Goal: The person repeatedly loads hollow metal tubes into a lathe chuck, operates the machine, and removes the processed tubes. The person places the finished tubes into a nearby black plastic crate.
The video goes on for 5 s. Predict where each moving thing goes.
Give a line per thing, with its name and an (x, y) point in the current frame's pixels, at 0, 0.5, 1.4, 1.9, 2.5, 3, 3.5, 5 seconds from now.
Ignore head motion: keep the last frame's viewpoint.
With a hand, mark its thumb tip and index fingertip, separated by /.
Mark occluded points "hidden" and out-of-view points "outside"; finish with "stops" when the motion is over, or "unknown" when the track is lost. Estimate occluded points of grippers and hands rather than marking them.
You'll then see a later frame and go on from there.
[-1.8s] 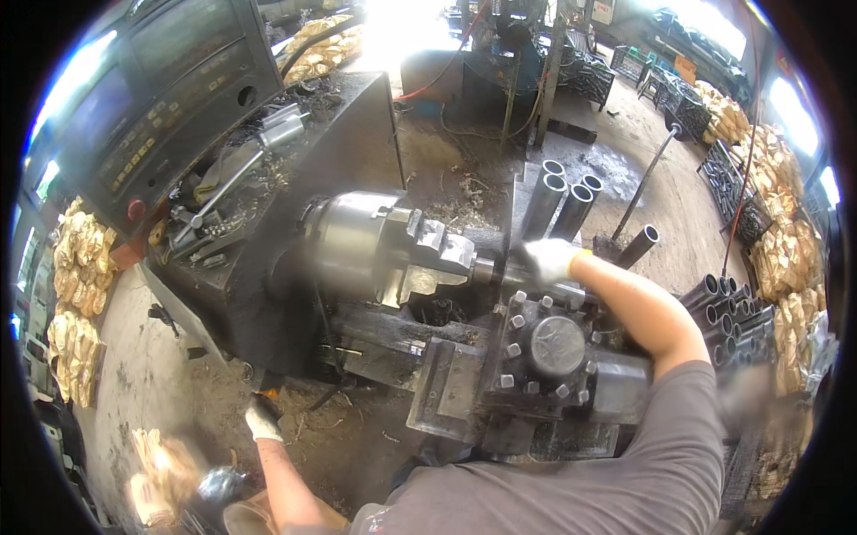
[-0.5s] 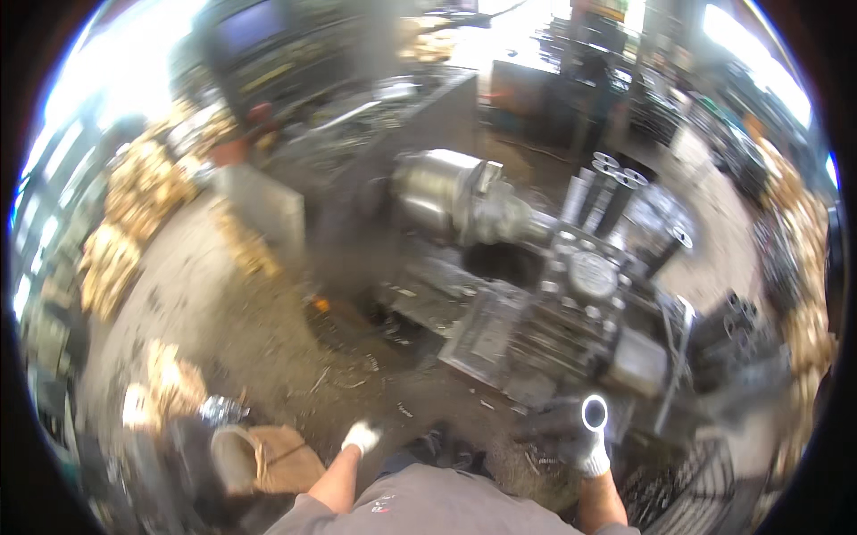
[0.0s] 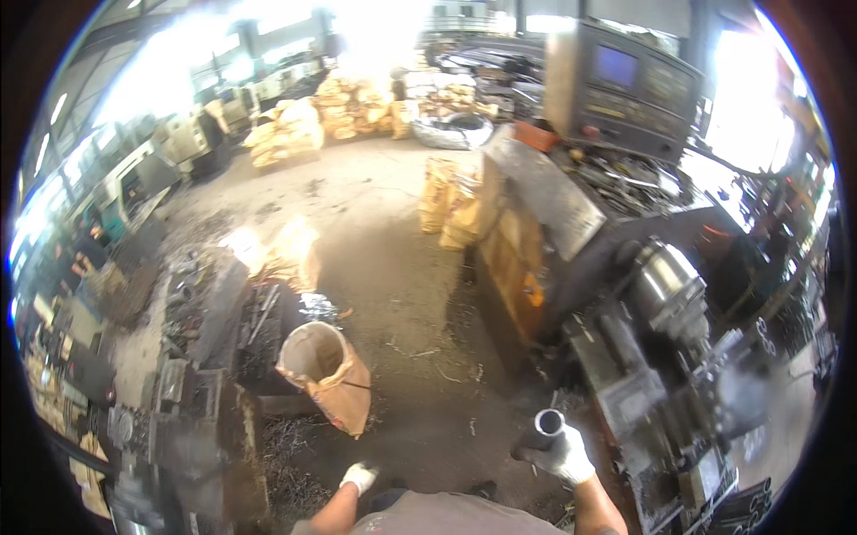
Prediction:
hollow steel tube: (538, 433) (318, 431) (201, 440) (191, 442) (174, 448) (174, 448) (174, 448) (141, 456)
hollow steel tube: hidden hidden (128, 472) (128, 472) (128, 472) (129, 469) (113, 354) hidden
left hand: (372, 470)/(366, 468) (301, 519)/(302, 521) outside outside (169, 502)/(152, 501) (139, 478)/(133, 477) (152, 491)/(127, 478) outside
right hand: (515, 456)/(527, 436) (316, 454)/(312, 426) (213, 456)/(198, 441) (202, 429)/(190, 423) (137, 468)/(133, 461) (147, 467)/(147, 461) (140, 369)/(129, 352) (149, 438)/(144, 441)

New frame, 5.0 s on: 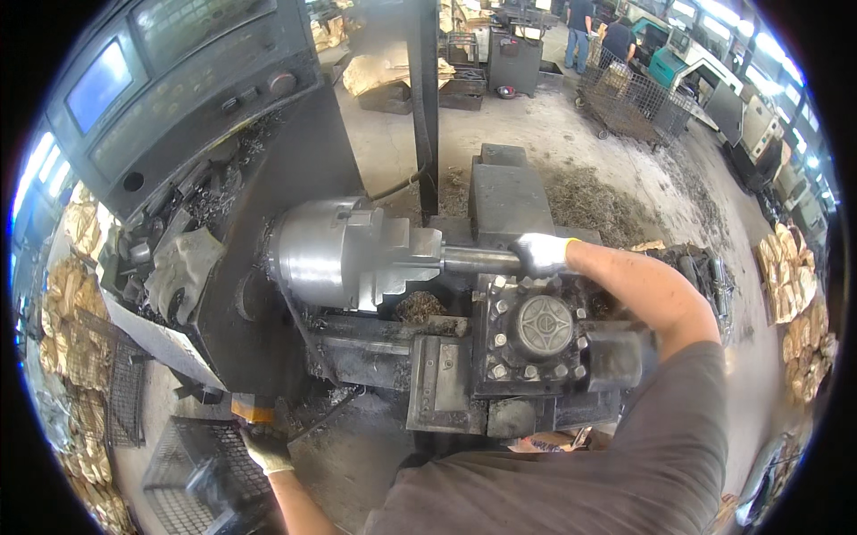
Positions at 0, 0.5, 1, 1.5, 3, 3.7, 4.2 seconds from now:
hollow steel tube: (482, 259) (423, 240) (448, 261) (448, 261) hidden hidden hidden
left hand: (240, 428)/(253, 431) (247, 423)/(251, 414) (238, 299)/(208, 273) (296, 223)/(264, 185) outside outside outside
right hand: (516, 278)/(506, 257) (442, 255)/(436, 228) (580, 391)/(571, 375) (524, 431)/(510, 412) (305, 516)/(310, 514) outside outside

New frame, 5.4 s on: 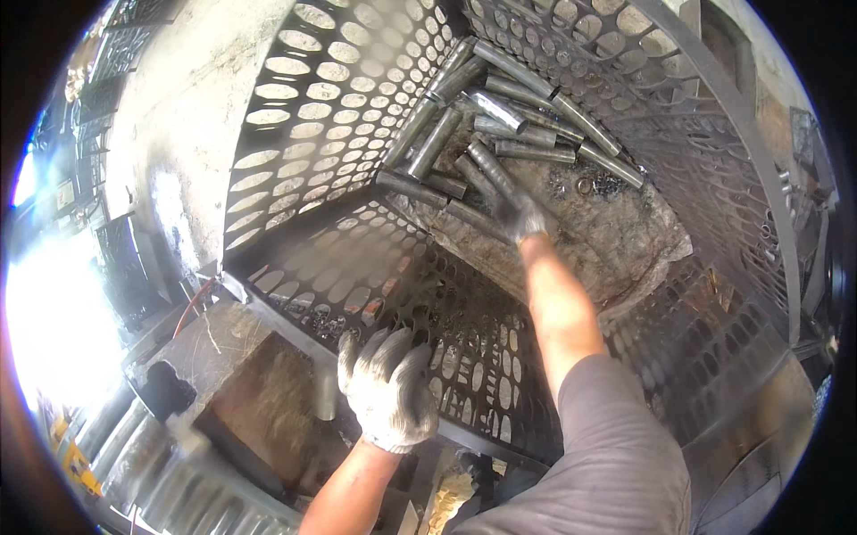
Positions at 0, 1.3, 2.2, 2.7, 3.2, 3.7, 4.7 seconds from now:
hollow steel tube: (479, 182) outside outside outside outside outside outside
hollow steel tube: (497, 174) outside outside stops
left hand: (418, 381)/(423, 349) outside outside outside outside outside outside
right hand: (521, 183)/(510, 186) outside (296, 519)/(282, 514) outside outside/(320, 530) outside/(309, 533) outside

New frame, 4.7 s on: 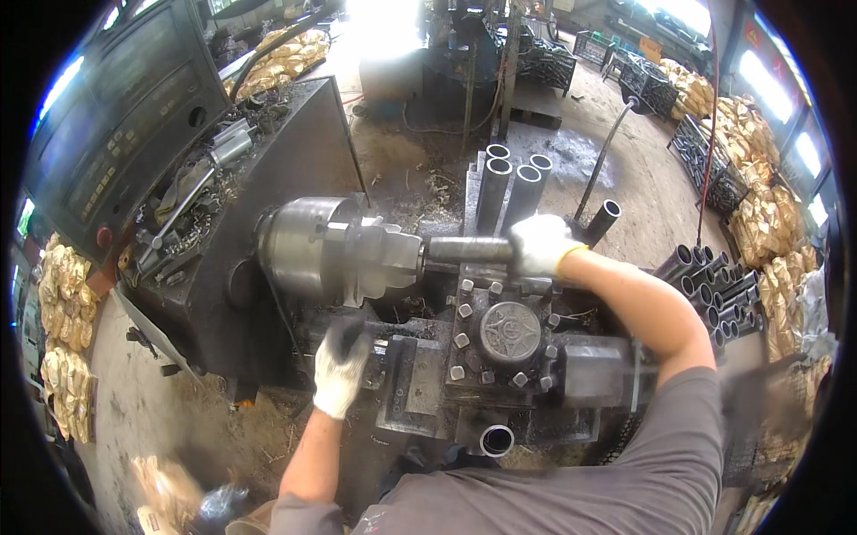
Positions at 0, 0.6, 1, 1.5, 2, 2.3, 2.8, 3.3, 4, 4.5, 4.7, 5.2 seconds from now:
hollow steel tube: hidden hidden hidden (612, 240) (596, 487) (433, 504) outside hidden hidden hidden hidden hidden
hollow steel tube: (471, 250) (455, 264) (434, 261) (434, 261) (434, 261) (434, 261) hidden hidden hidden hidden hidden hidden
left hand: (358, 337)/(352, 317) (227, 413)/(240, 422) (230, 411)/(239, 412) (157, 221)/(134, 198) (258, 379)/(248, 351) (431, 517)/(410, 488) outside outside unknown
right hand: (511, 268)/(521, 251) (473, 287)/(475, 260) (481, 275)/(472, 253) (604, 244)/(617, 231) (573, 491)/(594, 464) outside/(404, 514) outside unknown

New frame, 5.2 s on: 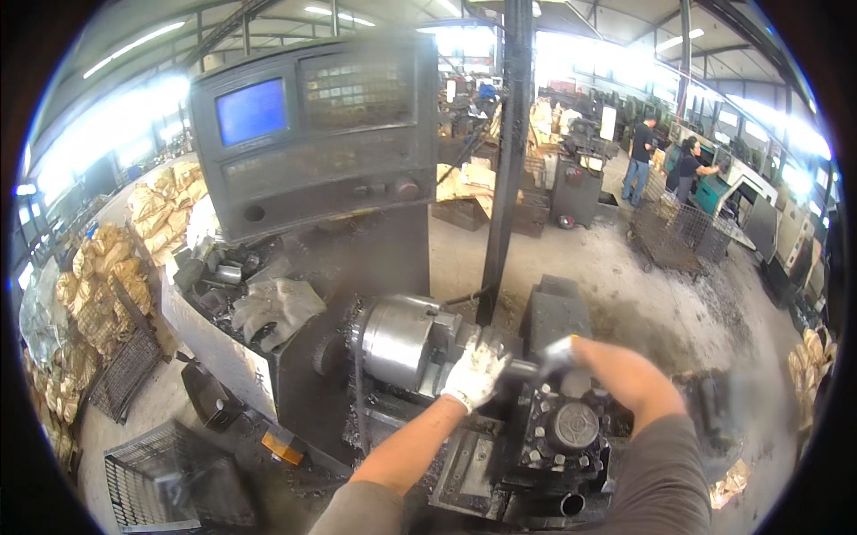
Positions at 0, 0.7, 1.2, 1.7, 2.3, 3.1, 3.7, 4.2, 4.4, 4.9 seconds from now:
hollow steel tube: (560, 507) (560, 507) (560, 507) (550, 350) (491, 350) (515, 365) hidden hidden hidden hidden
hollow steel tube: (522, 368) (684, 402) hidden hidden hidden hidden hidden hidden hidden hidden
left hand: (498, 384)/(508, 352) (491, 375)/(496, 347) (491, 370)/(500, 339) (389, 460)/(391, 456) (259, 453)/(268, 457) (379, 237)/(363, 190) (386, 506)/(377, 500) unknown
right hand: (534, 386)/(536, 382) (650, 433)/(664, 417) (583, 512)/(597, 485) (589, 375)/(587, 359) (501, 361)/(492, 342) outside outside (419, 511)/(422, 509) (341, 516)/(347, 512) (274, 534)/(279, 534)

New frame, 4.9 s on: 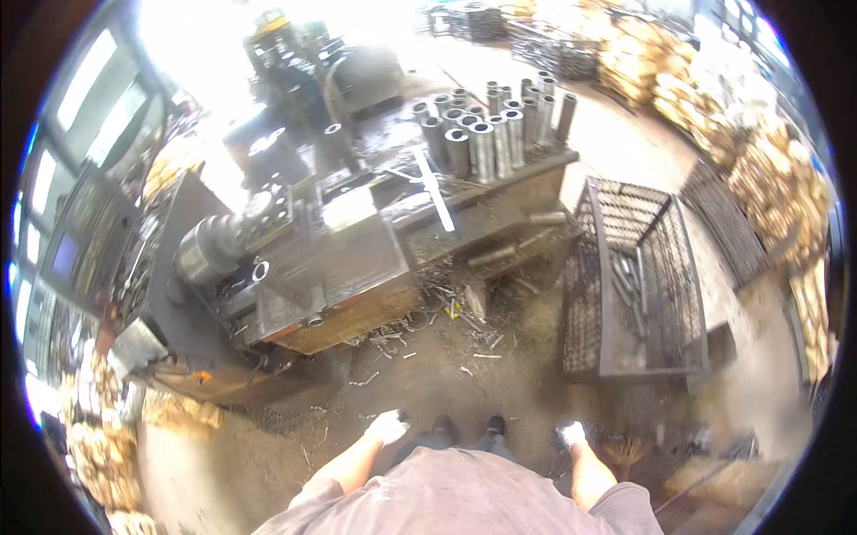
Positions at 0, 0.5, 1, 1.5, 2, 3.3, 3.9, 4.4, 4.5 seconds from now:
hollow steel tube: hidden (248, 224) (248, 224) (248, 224) (248, 224) (248, 224) (281, 212) (279, 194) (279, 194)
left hand: (409, 424)/(404, 419) (362, 450)/(357, 452) (292, 417)/(296, 421) (215, 411)/(219, 415) (214, 396)/(212, 399) (263, 359)/(259, 356) (266, 243)/(254, 222) (262, 292)/(249, 267) (296, 308)/(285, 280)
right hand: (552, 428)/(549, 433) (525, 411)/(524, 416) (435, 331)/(436, 327) (286, 235)/(272, 224) (283, 237)/(286, 232) (346, 193)/(350, 191) (316, 208)/(315, 207) (307, 174)/(312, 165) (282, 174)/(285, 168)

